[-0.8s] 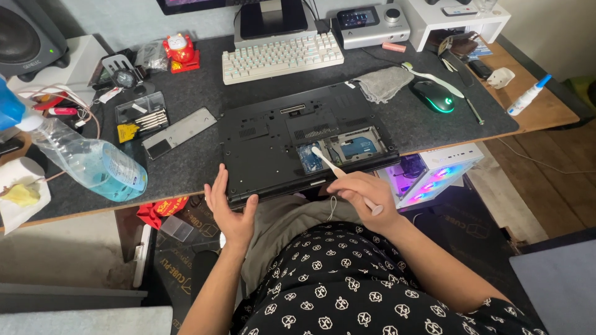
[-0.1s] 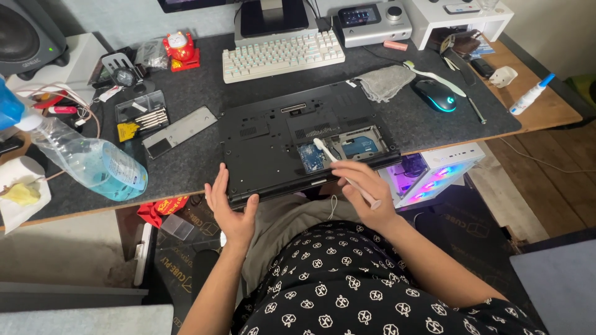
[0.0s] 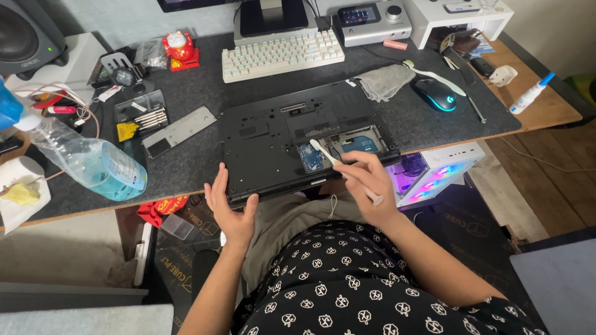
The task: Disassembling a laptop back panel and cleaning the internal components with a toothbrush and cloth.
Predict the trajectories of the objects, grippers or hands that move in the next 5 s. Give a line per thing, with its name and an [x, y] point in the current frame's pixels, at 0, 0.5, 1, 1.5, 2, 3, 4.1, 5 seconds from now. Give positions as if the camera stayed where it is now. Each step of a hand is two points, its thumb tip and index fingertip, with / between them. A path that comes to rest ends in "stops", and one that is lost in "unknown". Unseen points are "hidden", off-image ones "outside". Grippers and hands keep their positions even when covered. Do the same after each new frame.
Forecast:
pale pink and white toothbrush: [345, 170] [343, 170] [342, 172] [349, 169] [345, 178] [350, 179] [350, 175] [355, 179]
right hand: [347, 177]/[335, 168] [334, 173]/[334, 162] [339, 175]/[335, 171] [344, 170]/[341, 166] [343, 177]/[340, 176] [349, 175]/[344, 174] [349, 174]/[343, 175] [356, 175]/[350, 176]

